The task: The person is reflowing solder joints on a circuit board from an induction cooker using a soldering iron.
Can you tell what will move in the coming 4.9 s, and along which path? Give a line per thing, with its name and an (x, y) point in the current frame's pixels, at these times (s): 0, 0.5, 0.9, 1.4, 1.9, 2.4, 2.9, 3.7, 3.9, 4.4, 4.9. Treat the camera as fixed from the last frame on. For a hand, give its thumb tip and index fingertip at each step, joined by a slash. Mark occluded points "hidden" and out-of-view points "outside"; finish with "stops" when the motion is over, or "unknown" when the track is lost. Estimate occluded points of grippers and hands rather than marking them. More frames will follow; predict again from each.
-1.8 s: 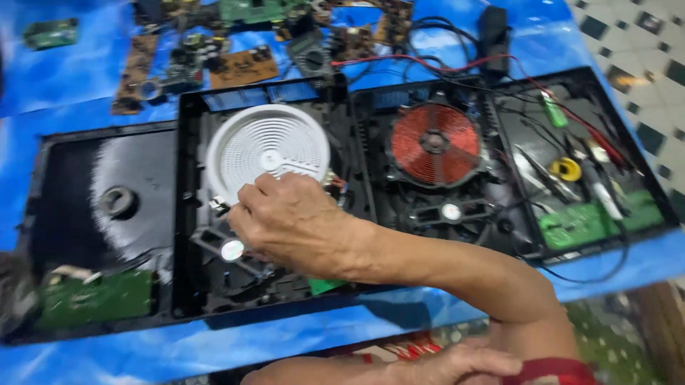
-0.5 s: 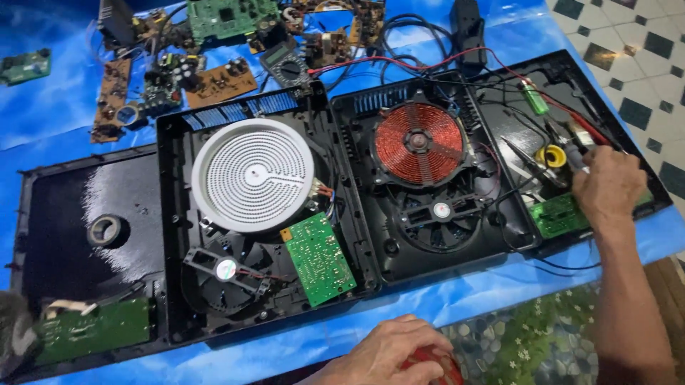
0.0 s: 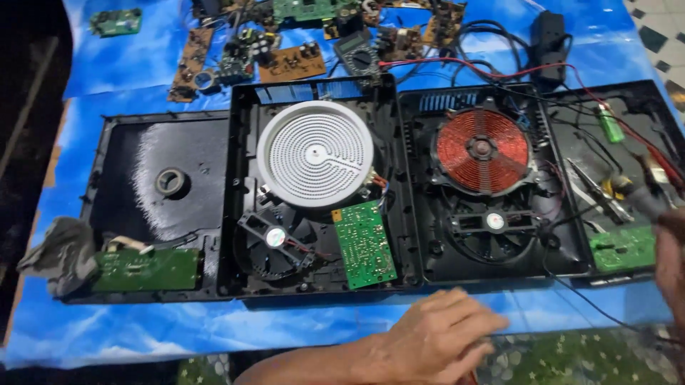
white and grey soldering iron: (649, 204) (480, 264) (450, 236) (469, 210) (444, 178) (431, 183) (421, 188) (422, 195) (420, 200) (423, 230) (460, 211)
left hand: (490, 344)/(505, 321) (471, 259)/(475, 251) (428, 245)/(435, 218) (364, 211)/(357, 184) (342, 238)/(334, 215) (351, 245)/(332, 209) (352, 257)/(335, 216) (348, 257)/(336, 224) (347, 257)/(337, 225) (347, 258)/(340, 228) (343, 254)/(341, 230)
right hand: (633, 245)/(626, 230) (493, 277)/(482, 268) (447, 276)/(442, 239) (449, 204)/(429, 184) (424, 176)/(407, 180) (403, 196)/(396, 188) (386, 206)/(387, 192) (390, 210)/(392, 197) (387, 213)/(387, 203) (386, 226)/(390, 224) (422, 197)/(427, 206)

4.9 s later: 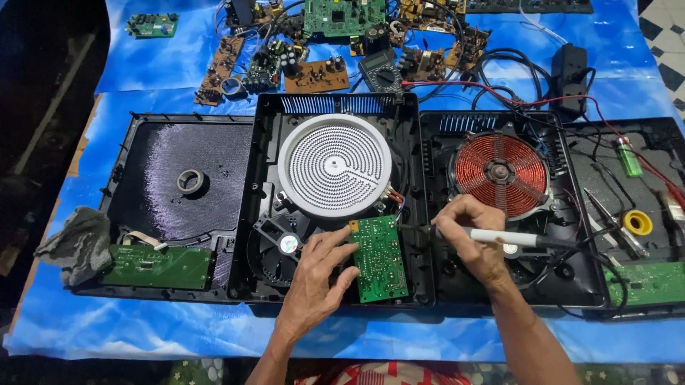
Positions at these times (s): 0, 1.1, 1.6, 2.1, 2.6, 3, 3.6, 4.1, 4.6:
white and grey soldering iron: (481, 234) (475, 239) (469, 242) (462, 249) (450, 273) (464, 259) (458, 261) (457, 259) (461, 255)
right hand: (441, 217)/(445, 226) (435, 219)/(441, 229) (428, 225)/(432, 232) (420, 232)/(423, 239) (408, 254)/(416, 257) (420, 242)/(424, 247) (416, 240)/(422, 247) (416, 239)/(421, 245) (420, 235)/(423, 244)

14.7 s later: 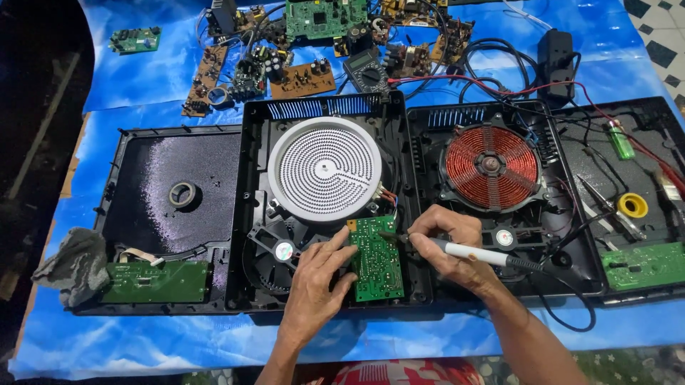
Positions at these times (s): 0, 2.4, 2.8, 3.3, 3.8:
white and grey soldering iron: (455, 249) (421, 262) (397, 246) (358, 221) (321, 255)
small green circuit board with an orange corner: (376, 258) (370, 232) stops
left hand: (355, 276)/(355, 245) (557, 92)/(617, 56) (557, 99)/(600, 61) (565, 132)/(590, 94) unknown
right hand: (413, 234)/(415, 240) (339, 265)/(341, 247) (324, 262)/(321, 256) (334, 210)/(321, 216) (284, 246)/(271, 252)

